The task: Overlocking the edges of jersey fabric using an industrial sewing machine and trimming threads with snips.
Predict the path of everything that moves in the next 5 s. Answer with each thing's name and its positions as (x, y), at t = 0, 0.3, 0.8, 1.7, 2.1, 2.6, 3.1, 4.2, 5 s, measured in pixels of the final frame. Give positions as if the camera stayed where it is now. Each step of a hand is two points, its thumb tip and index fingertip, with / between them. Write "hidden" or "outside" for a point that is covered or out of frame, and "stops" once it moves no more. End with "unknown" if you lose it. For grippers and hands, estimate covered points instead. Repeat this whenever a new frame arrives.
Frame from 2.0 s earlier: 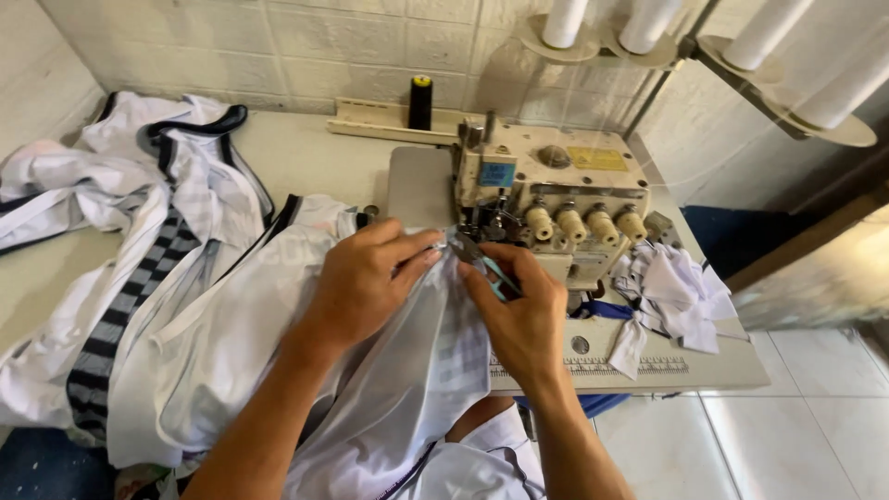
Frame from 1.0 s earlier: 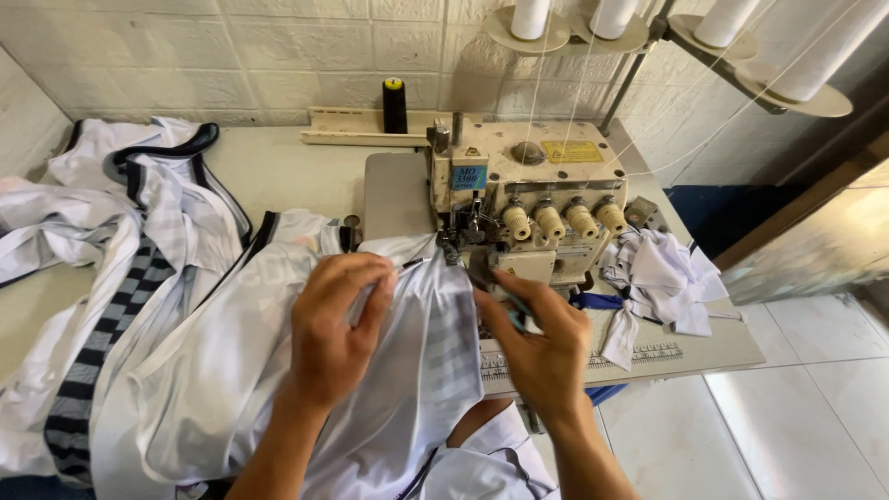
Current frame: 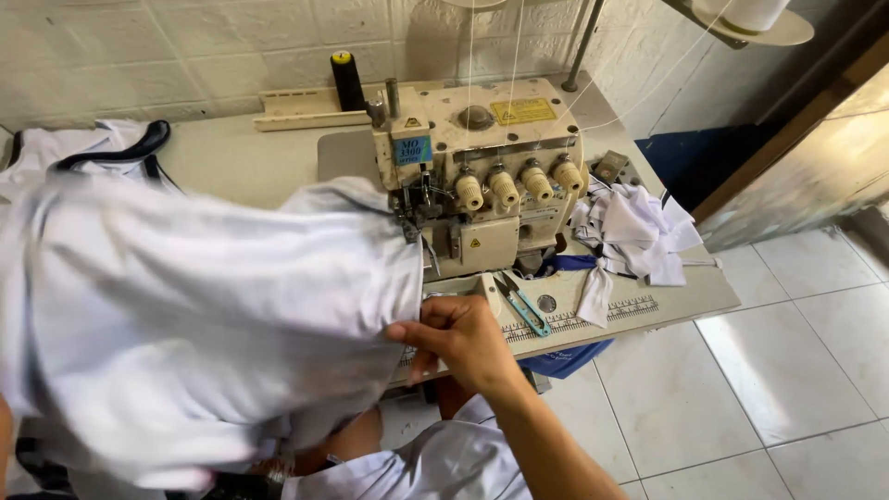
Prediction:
white jersey with black trim: (208, 312) (210, 330) (244, 309) (244, 303) (241, 311) (256, 309) (250, 308) (232, 311) (227, 307)
right hand: (392, 334)/(409, 349) (396, 363)/(405, 378) (420, 359)/(423, 378) (404, 396)/(415, 406) (411, 408)/(420, 414) (402, 418)/(441, 421) (416, 409)/(423, 411) (421, 399)/(428, 420) (419, 359)/(418, 377)

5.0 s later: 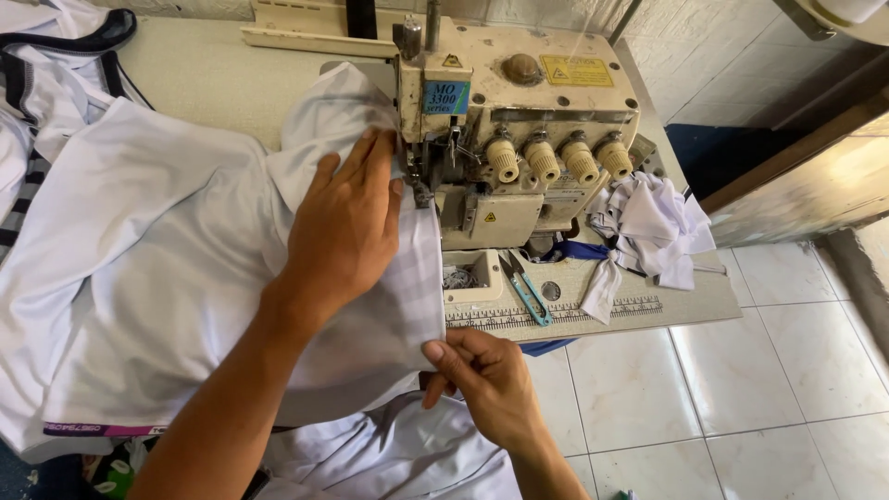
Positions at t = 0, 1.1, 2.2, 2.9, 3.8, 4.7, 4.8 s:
white jersey with black trim: (208, 271) (225, 264) (222, 268) (181, 270) (188, 311) (173, 342) (177, 343)
left hand: (394, 186)/(389, 132) (393, 215)/(378, 184) (396, 229)/(384, 194) (366, 136)/(352, 113) (374, 432)/(358, 409) (428, 398)/(430, 391) (429, 396)/(435, 387)
right hand: (428, 346)/(421, 363) (398, 370)/(422, 398) (423, 379)/(442, 408) (412, 324)/(427, 355) (426, 352)/(432, 379) (484, 382)/(469, 375) (474, 396)/(478, 368)

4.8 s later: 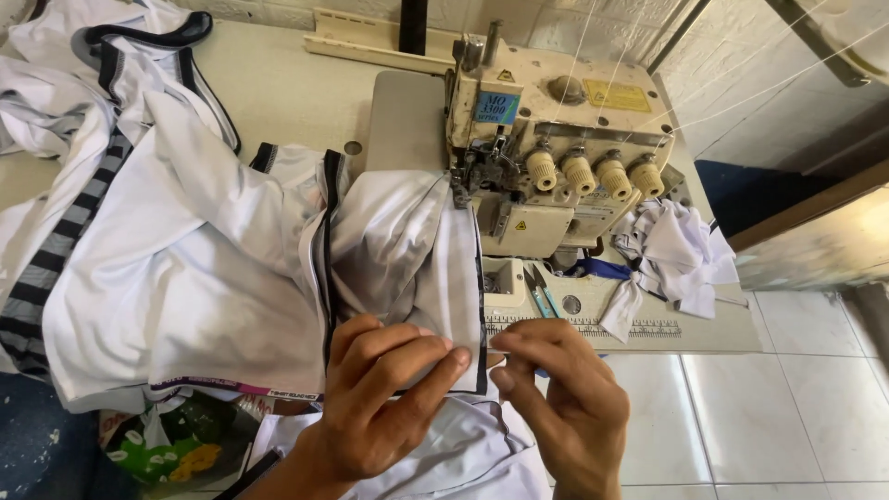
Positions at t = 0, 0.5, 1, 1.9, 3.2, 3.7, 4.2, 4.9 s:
teal-handled thread snips: (540, 297) (540, 297) (540, 297) (540, 297) (543, 309) (431, 205) (542, 309) (528, 337)
white jersey with black trim: (243, 285) (262, 272) (271, 268) (253, 241) (177, 268) (169, 258) (183, 259) (349, 424)
left hand: (456, 363)/(463, 355) (455, 348)/(470, 301) (450, 271)/(465, 258) (402, 263)/(450, 232) (354, 172)/(383, 160) (310, 222)/(344, 180) (269, 302)/(292, 266) (338, 361)/(372, 376)
right hand: (496, 372)/(502, 345) (490, 405)/(483, 398) (459, 383)/(451, 380) (467, 285)/(462, 277) (548, 316)/(548, 303) (421, 216)/(433, 186) (516, 323)/(535, 292) (528, 341)/(512, 360)

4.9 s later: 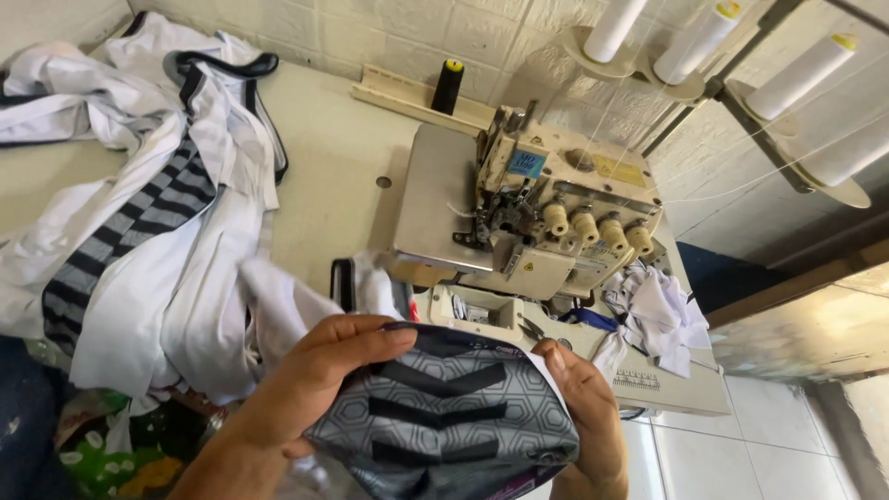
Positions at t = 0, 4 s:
white jersey with black trim: (403, 396) (176, 188)
left hand: (411, 336)/(434, 352) (149, 93)/(157, 98)
right hand: (549, 349)/(533, 365) (499, 411)/(484, 413)

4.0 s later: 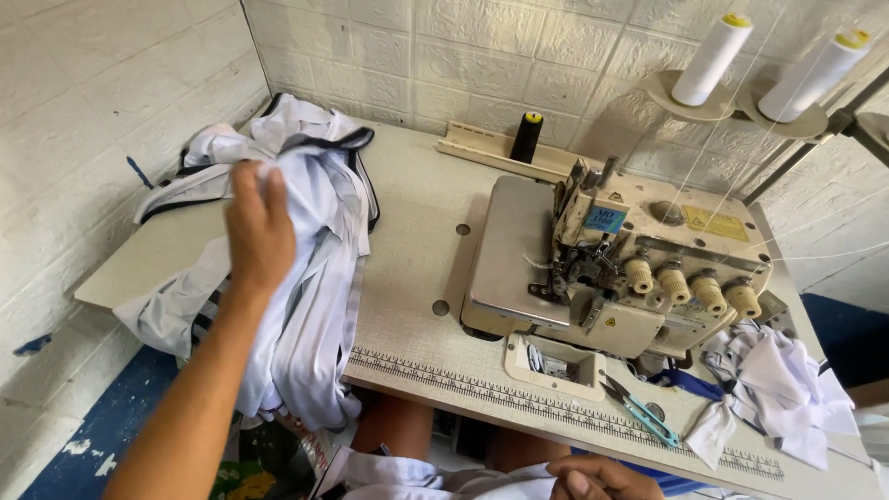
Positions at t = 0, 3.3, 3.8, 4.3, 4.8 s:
white jersey with black trim: (285, 243) (239, 195) (244, 207) stops
white jersey with striped panel: (174, 308) hidden (411, 421) (453, 477) (451, 491)
left hand: (272, 171)/(277, 172) (332, 192)/(333, 154) outside/(558, 497) outside/(397, 498) (439, 446)/(463, 419)

